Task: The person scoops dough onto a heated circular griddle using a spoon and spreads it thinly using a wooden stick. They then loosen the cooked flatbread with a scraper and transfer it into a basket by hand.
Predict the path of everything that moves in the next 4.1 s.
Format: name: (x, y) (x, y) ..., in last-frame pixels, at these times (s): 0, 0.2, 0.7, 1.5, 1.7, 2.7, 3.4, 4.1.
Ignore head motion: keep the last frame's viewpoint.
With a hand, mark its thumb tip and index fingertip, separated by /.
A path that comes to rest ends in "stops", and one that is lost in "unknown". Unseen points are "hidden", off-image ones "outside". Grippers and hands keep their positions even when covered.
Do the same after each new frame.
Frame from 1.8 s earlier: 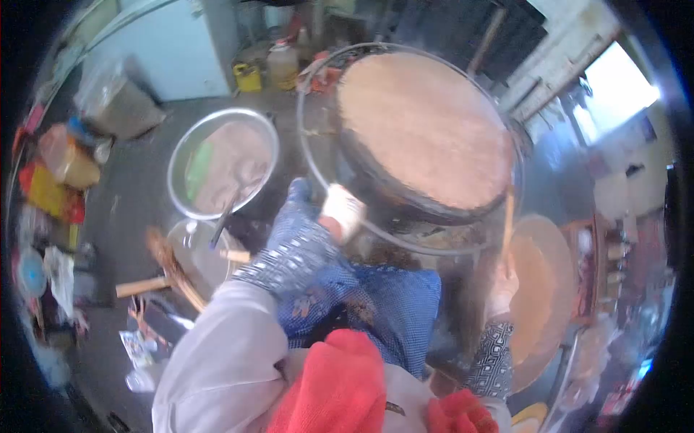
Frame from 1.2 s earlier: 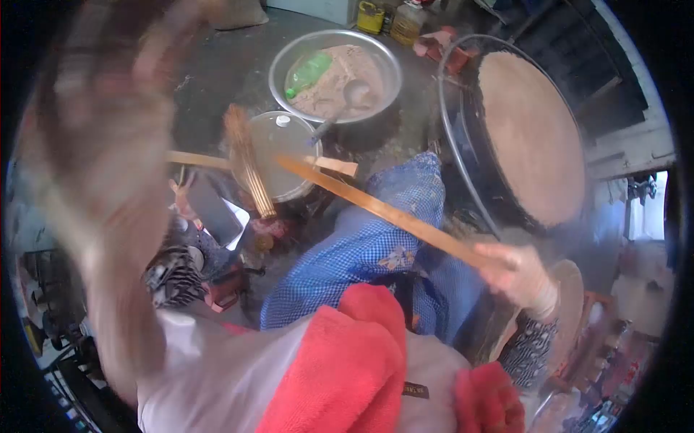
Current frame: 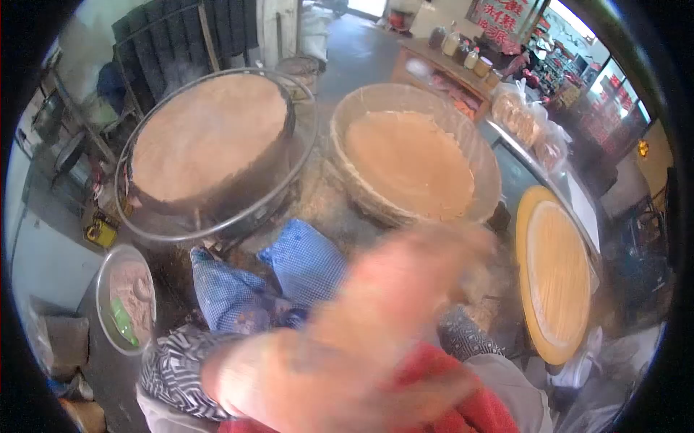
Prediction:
blue scraper: hidden (455, 250) (389, 234) (200, 188) (210, 190) (218, 189) (205, 187) (184, 183)
left hand: (323, 322)/(331, 275) (458, 341)/(485, 282) (407, 261)/(422, 220) (139, 238)/(137, 220) (156, 247)/(152, 245) (206, 268)/(183, 257) (203, 271)/(184, 261) (135, 253)/(123, 234)
right hand: (418, 273)/(428, 259) (446, 259)/(465, 244) (437, 272)/(442, 262) (218, 177)/(218, 176) (224, 175)/(225, 174) (232, 172)/(234, 173) (218, 170)/(220, 172) (210, 171)/(199, 172)

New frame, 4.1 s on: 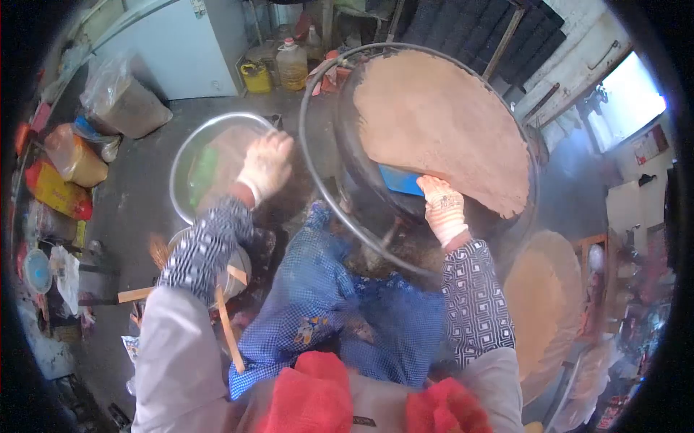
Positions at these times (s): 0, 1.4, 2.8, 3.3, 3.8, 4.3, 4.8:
blue scraper: (402, 181) (378, 136) (411, 122) (410, 115) (419, 163) (427, 216) (465, 173)
large thin round flatbread: (442, 128) (446, 121) (475, 136) (472, 135) (466, 113) (449, 136) (448, 117)
left hand: (285, 168)/(291, 140) (352, 276)/(346, 242) (366, 247)/(371, 228) (336, 272)/(340, 238) (339, 272)/(340, 236) (336, 221)/(336, 203) (377, 250)/(385, 231)
right hand: (429, 194)/(419, 180) (397, 154)/(395, 146) (404, 127)/(408, 131) (391, 129)/(390, 130) (440, 130)/(439, 124) (444, 224)/(443, 210) (469, 182)/(467, 180)

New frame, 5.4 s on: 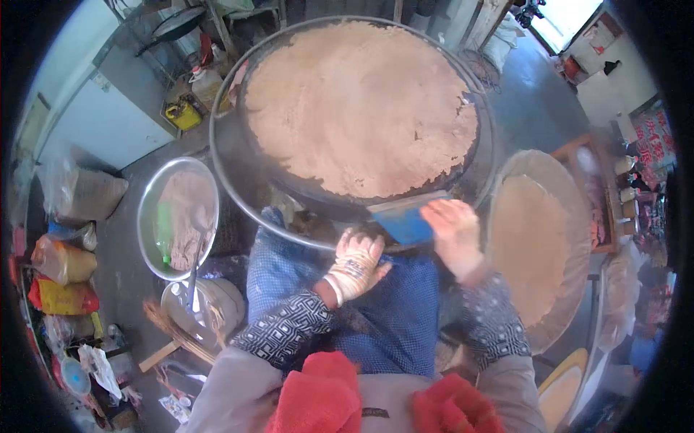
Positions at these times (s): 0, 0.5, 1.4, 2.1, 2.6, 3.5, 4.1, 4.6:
blue scraper: (408, 220) (422, 179) hidden hidden (495, 373) stops
large thin round flatbread: (361, 108) (370, 82) (406, 33) (386, 115) (405, 128) (424, 148) (600, 231) (531, 258)
left hand: (385, 268)/(380, 237) (359, 145)/(356, 130) (392, 16)/(393, 13) (312, 146)/(304, 116) (350, 164)/(334, 132) (325, 261)/(328, 236) (291, 236)/(292, 228) (251, 217)/(251, 216)
right hand: (437, 222)/(431, 208) (448, 192)/(442, 176) (383, 75)/(385, 76) (456, 393)/(462, 383) (481, 346)/(483, 346) (512, 195)/(509, 184) (623, 185)/(622, 187) (494, 275)/(492, 274)

